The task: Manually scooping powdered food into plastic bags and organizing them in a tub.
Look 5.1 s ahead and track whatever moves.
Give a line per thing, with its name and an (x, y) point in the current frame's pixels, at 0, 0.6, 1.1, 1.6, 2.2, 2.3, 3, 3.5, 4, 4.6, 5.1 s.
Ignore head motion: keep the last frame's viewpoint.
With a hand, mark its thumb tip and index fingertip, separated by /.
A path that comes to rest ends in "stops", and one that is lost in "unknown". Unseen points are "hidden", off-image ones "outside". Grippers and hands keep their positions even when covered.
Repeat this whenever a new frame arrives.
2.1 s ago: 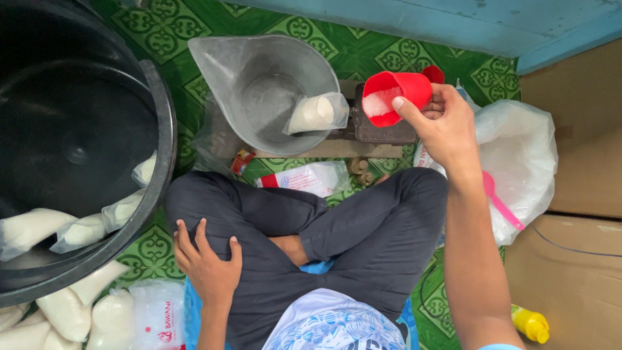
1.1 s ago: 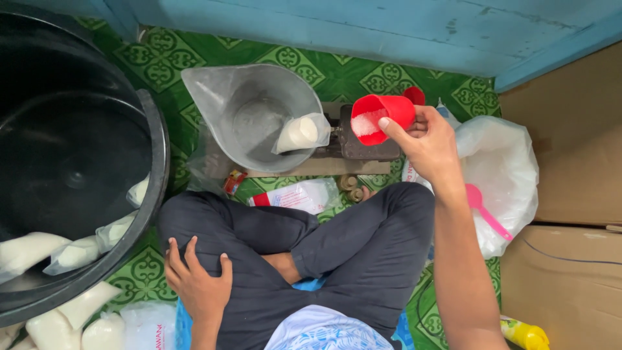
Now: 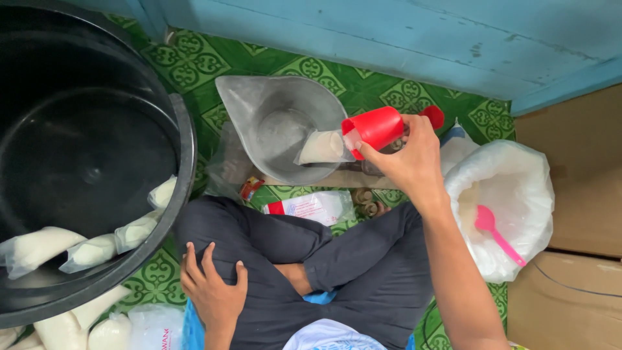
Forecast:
red plastic scooping cup: (373, 131) (380, 131) (395, 136) (403, 138) (398, 140) (393, 140) (371, 133) (371, 133) (371, 135) (376, 132) (403, 139)
right hand: (364, 147)/(397, 122) (379, 140)/(407, 125) (400, 145)/(416, 135) (408, 147)/(423, 137) (399, 148)/(421, 137) (392, 148)/(416, 135) (357, 147)/(395, 129) (354, 148)/(395, 127) (356, 150)/(396, 127) (373, 143)/(400, 128) (415, 147)/(419, 138)

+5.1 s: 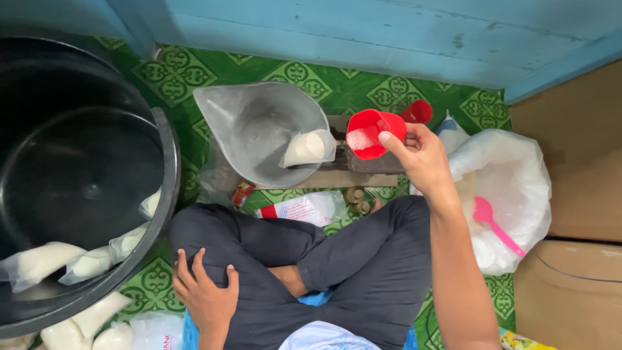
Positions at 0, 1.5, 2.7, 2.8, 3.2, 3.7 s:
red plastic scooping cup: (376, 132) (347, 128) (360, 131) (356, 132) (345, 131) (347, 131)
right hand: (387, 139)/(393, 130) (331, 143)/(369, 121) (354, 140)/(383, 126) (348, 143)/(380, 126) (330, 147)/(368, 124) (340, 143)/(372, 124)

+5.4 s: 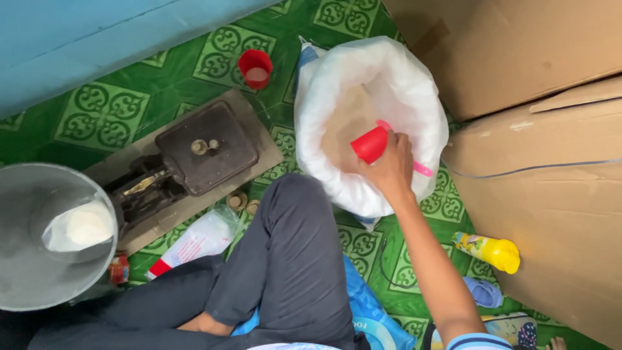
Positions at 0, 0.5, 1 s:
red plastic scooping cup: (370, 145) (347, 155) (346, 164)
right hand: (354, 165)/(384, 133) (352, 153)/(361, 138) (342, 167)/(348, 156)

